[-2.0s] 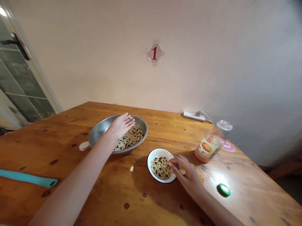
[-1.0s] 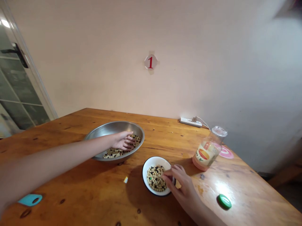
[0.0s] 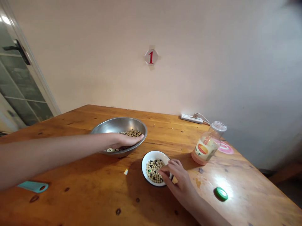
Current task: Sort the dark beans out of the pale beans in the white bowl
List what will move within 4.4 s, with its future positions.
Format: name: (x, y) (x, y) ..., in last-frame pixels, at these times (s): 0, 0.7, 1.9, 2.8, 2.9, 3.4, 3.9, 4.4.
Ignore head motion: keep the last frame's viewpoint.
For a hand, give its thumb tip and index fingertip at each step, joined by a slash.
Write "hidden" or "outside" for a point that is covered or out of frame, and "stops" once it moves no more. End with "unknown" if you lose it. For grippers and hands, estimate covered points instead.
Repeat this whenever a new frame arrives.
handful of beans: hidden hidden (125, 138) (127, 130) (126, 123) (121, 118) (124, 122) (124, 127)

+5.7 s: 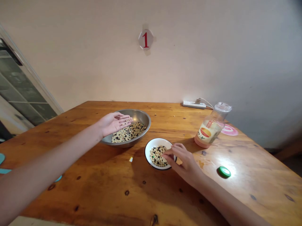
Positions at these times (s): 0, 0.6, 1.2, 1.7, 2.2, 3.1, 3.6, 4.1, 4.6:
handful of beans: (125, 121) (155, 146) (156, 155) (155, 156) stops
toothpick: hidden (182, 131) (170, 152) (168, 152) (168, 153) (167, 155) (167, 159) hidden hidden
left hand: (124, 117)/(130, 115) (150, 138)/(161, 137) (151, 147)/(161, 146) (151, 148)/(161, 147) (152, 150)/(162, 148) stops
right hand: (165, 156)/(164, 158) (183, 137)/(184, 146) (176, 157)/(189, 168) (173, 155)/(184, 164) (172, 157)/(183, 165) (173, 158)/(183, 166) (171, 162)/(178, 171) (168, 164)/(173, 175) (165, 161)/(169, 171)

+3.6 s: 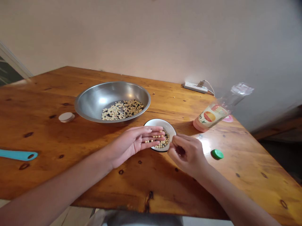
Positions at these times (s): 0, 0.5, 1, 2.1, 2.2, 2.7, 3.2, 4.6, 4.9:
handful of beans: (155, 138) (155, 139) (155, 140) (158, 145) (158, 145) (151, 137) stops
toothpick: (168, 142) hidden hidden hidden hidden (170, 127) (172, 128) (168, 133) (164, 133)
left hand: (153, 132)/(164, 130) (155, 132)/(165, 130) (155, 132)/(165, 132) (155, 135)/(167, 136) (155, 135)/(168, 137) (146, 123)/(159, 128) (146, 123)/(158, 127) stops
right hand: (173, 145)/(181, 156) (168, 147)/(174, 159) (166, 144)/(169, 154) (165, 137)/(163, 138) (165, 137)/(164, 139) (180, 126)/(173, 126) (185, 128)/(175, 127) (177, 132)/(171, 132) (171, 134)/(168, 133)

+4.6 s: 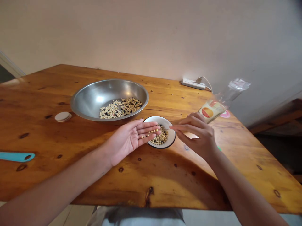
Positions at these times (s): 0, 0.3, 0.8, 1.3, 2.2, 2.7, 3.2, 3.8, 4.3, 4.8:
handful of beans: (150, 133) (148, 133) (148, 134) (148, 133) (147, 133) (147, 133) (147, 132) (148, 141) (147, 142) (152, 137)
left hand: (145, 120)/(156, 124) (144, 121)/(155, 123) (152, 128)/(159, 125) (152, 129)/(158, 127) (149, 126)/(157, 123) (150, 126)/(156, 123) (142, 119)/(155, 122) (145, 123)/(160, 128) stops
right hand: (176, 129)/(169, 128) (169, 130)/(166, 130) (165, 129)/(162, 128) (161, 133)/(158, 132) (164, 130)/(163, 126) (166, 130)/(163, 130) (169, 128)/(165, 126) (157, 140)/(150, 140) (154, 141)/(150, 142) (152, 143)/(146, 145)

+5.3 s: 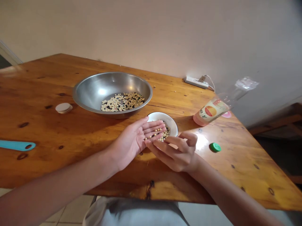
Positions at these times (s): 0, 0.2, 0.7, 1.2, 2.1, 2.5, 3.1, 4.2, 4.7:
right hand: (154, 146)/(150, 149) (161, 137)/(159, 138) (173, 129)/(163, 126) (178, 126)/(174, 129) (181, 131)/(171, 134) (186, 129)/(181, 129) (183, 134)/(184, 137) (183, 135)/(185, 139) (181, 136)/(180, 140)

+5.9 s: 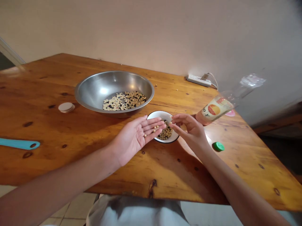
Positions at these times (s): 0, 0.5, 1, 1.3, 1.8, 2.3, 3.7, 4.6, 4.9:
left hand: (149, 118)/(161, 118) (148, 118)/(161, 118) (148, 118)/(161, 119) (149, 118)/(161, 118) (149, 118)/(161, 119) (149, 118)/(161, 118) (152, 120)/(165, 124) stops
right hand: (171, 126)/(171, 119) (176, 122)/(173, 121) (178, 122)/(176, 122) (175, 125)/(172, 124) (174, 125)/(168, 124) (173, 125)/(169, 122) (168, 140)/(161, 138) (166, 139)/(162, 138) (164, 136)/(161, 135)

